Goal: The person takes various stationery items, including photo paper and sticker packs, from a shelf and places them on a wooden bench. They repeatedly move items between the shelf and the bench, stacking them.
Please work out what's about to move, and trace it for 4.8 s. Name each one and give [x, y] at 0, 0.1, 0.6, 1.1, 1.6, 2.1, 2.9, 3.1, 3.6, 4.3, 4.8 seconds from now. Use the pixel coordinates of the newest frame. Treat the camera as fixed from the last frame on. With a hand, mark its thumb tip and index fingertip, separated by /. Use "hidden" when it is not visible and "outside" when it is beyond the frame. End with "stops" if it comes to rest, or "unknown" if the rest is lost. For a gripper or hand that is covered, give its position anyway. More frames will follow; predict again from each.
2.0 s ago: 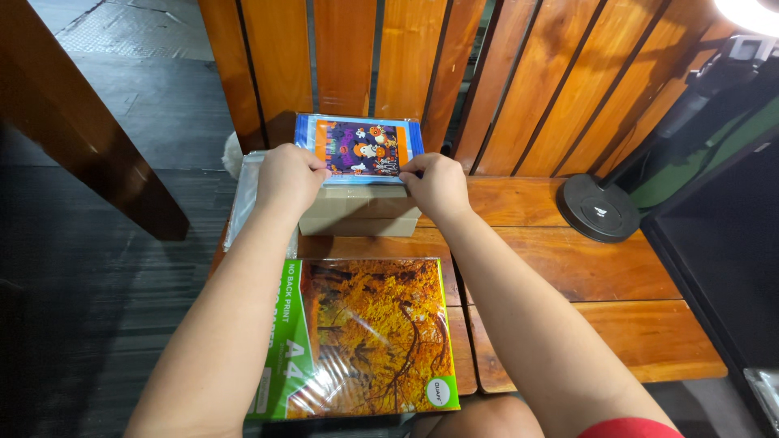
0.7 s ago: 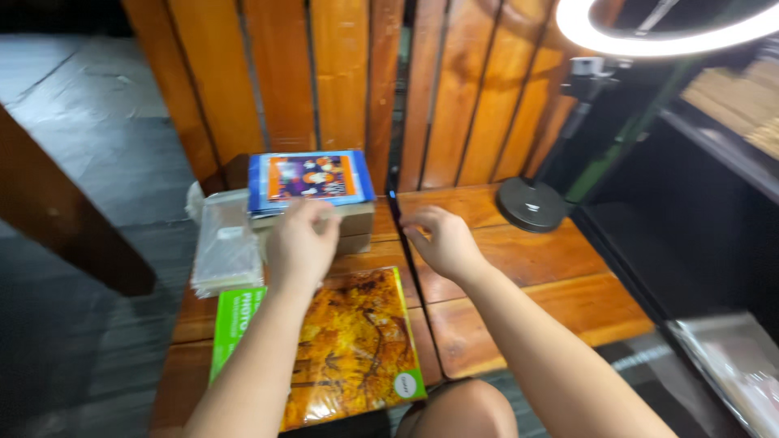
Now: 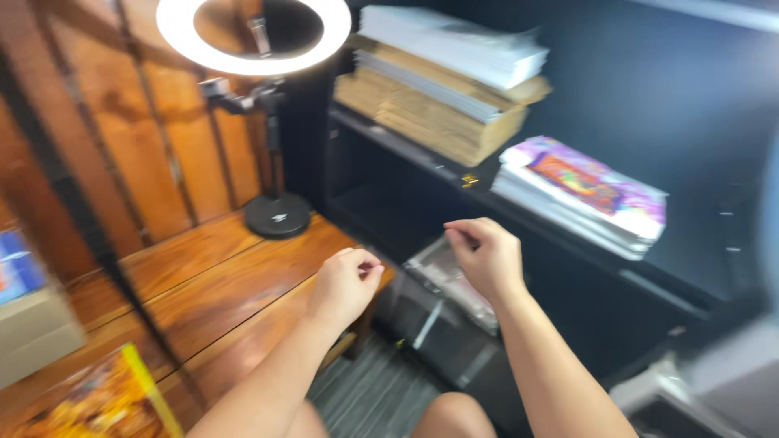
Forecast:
orange haunted-house Halloween packet: [575, 181] [575, 181] [575, 181] [579, 175] [577, 178] [576, 175] [582, 175] [581, 181] [575, 185] [414, 184] [124, 226]
left hand: [379, 269]/[378, 267] [414, 255]/[413, 254] [526, 177]/[528, 162] [531, 175]/[537, 172] [530, 176]/[535, 175] [527, 175]/[535, 177] [539, 171]/[508, 163] [534, 163]/[518, 166] [527, 182]/[514, 170] [367, 206]/[352, 183] [78, 276]/[41, 253]
right hand: [453, 232]/[449, 226] [508, 219]/[506, 214] [613, 206]/[619, 200] [602, 211]/[601, 204] [602, 212]/[601, 207] [603, 211]/[603, 208] [623, 213]/[624, 206] [621, 217]/[628, 210] [613, 218]/[622, 212] [462, 218]/[469, 204] [213, 246]/[219, 224]

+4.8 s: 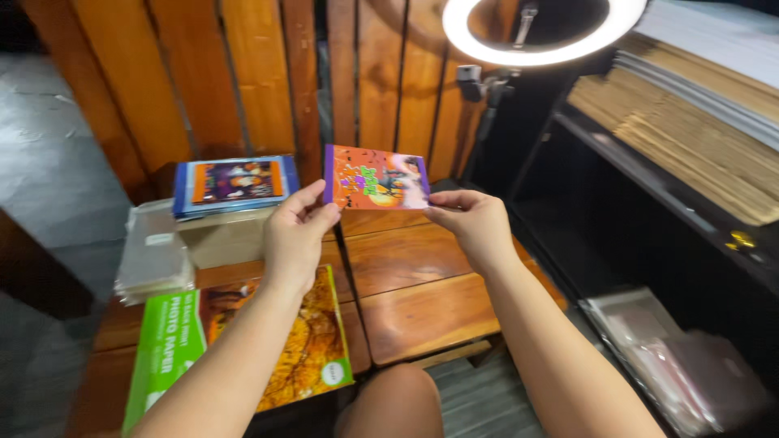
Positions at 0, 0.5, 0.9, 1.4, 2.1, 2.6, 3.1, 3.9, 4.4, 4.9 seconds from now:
orange haunted-house Halloween packet: [376, 179] [247, 166] [239, 167] [241, 181] [244, 183] [243, 184] [241, 186] [250, 185] hidden hidden
left hand: [336, 207]/[320, 182] [211, 198]/[195, 178] [212, 196]/[201, 182] [215, 207]/[211, 197] [213, 211]/[216, 205] [212, 213]/[218, 209] [210, 212]/[213, 206] [400, 354]/[403, 337] outside/[503, 422] outside/[488, 429]
right hand: [427, 216]/[436, 198] [293, 188]/[303, 174] [286, 188]/[287, 172] [284, 200]/[282, 188] [289, 202]/[286, 195] [288, 205]/[287, 201] [289, 206]/[283, 200] [484, 289]/[483, 283] outside outside

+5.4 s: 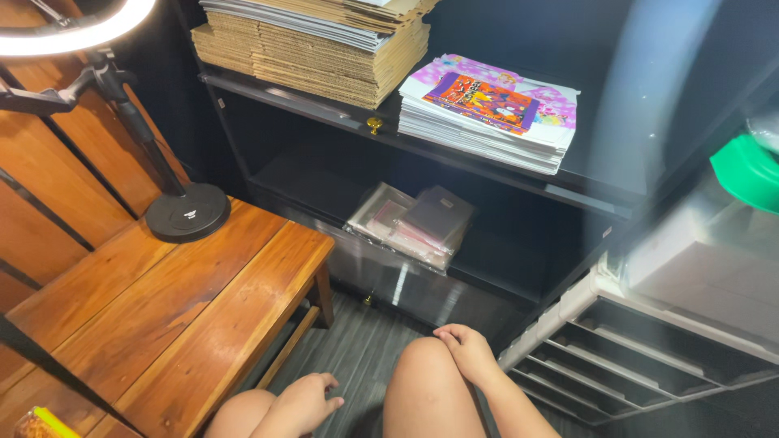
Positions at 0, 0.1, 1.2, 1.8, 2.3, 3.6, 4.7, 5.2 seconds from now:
orange Happy Halloween packet with purple ends: [482, 102] [482, 102] [482, 102] [482, 102] [483, 96] [482, 103] [480, 114] [294, 158]
left hand: [342, 402]/[334, 385] [340, 401]/[333, 387] [348, 385]/[345, 370] [434, 126]/[437, 100] [440, 121]/[441, 94] [433, 117]/[435, 100] [425, 122]/[417, 108] [237, 190]/[225, 171]
right hand: [443, 333]/[434, 334] [443, 333]/[434, 334] [450, 308]/[445, 304] [525, 136]/[531, 129] [512, 135]/[522, 118] [531, 131]/[532, 125] [532, 140]/[543, 127] [355, 179]/[365, 164]

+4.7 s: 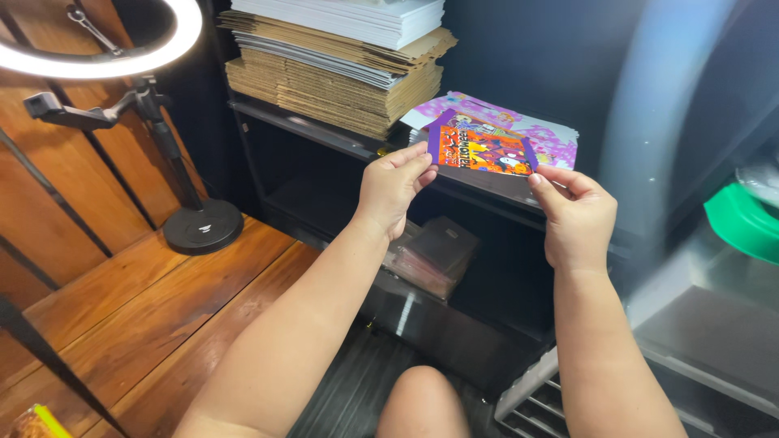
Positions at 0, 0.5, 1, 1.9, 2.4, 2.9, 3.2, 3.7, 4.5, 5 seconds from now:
orange Happy Halloween packet with purple ends: [482, 151] [306, 181] [7, 286] outside outside outside outside stops
left hand: [431, 155]/[425, 142] [254, 207]/[245, 189] outside outside outside outside outside [152, 350]/[149, 342] [423, 152]/[423, 149] [456, 146]/[456, 135]
right hand: [530, 176]/[541, 166] [362, 204]/[373, 190] [119, 271]/[126, 256] outside outside outside outside [225, 291]/[221, 274] [545, 172]/[549, 165] [530, 176]/[536, 168]

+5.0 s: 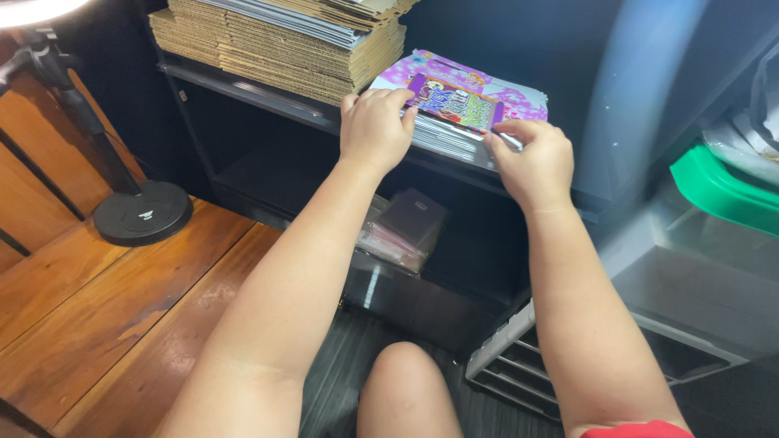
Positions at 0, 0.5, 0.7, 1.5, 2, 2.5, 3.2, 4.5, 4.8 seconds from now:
purple Trick or Treat packet: [454, 103] [464, 107] [465, 107] [470, 124] [468, 132] [382, 127] outside outside outside
left hand: [416, 109]/[415, 97] [419, 111]/[420, 109] [419, 109]/[422, 108] [426, 129]/[420, 121] [426, 136]/[412, 120] [336, 155]/[316, 126] outside outside outside
right hand: [492, 140]/[498, 131] [506, 141]/[503, 129] [508, 139]/[505, 130] [525, 146]/[531, 141] [519, 157]/[528, 152] [443, 160]/[453, 149] [43, 241]/[51, 220] outside outside

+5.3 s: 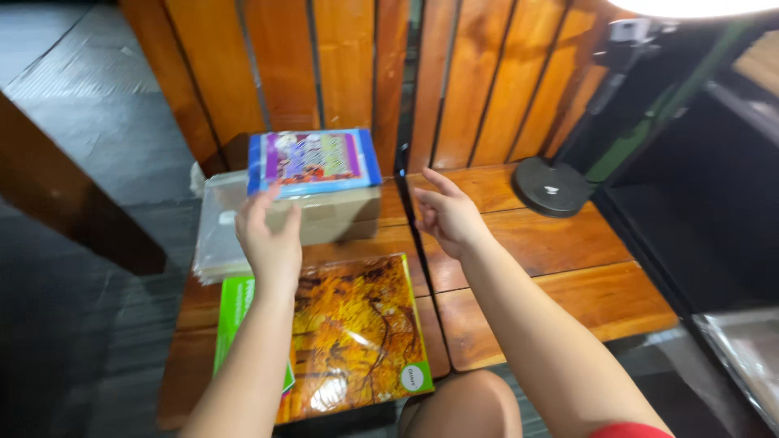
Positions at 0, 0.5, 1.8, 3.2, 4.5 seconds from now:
left hand: [297, 209]/[279, 190] [464, 352]/[470, 339] [660, 435]/[663, 416] outside outside
right hand: [416, 194]/[426, 172] [563, 322]/[561, 317] outside outside outside

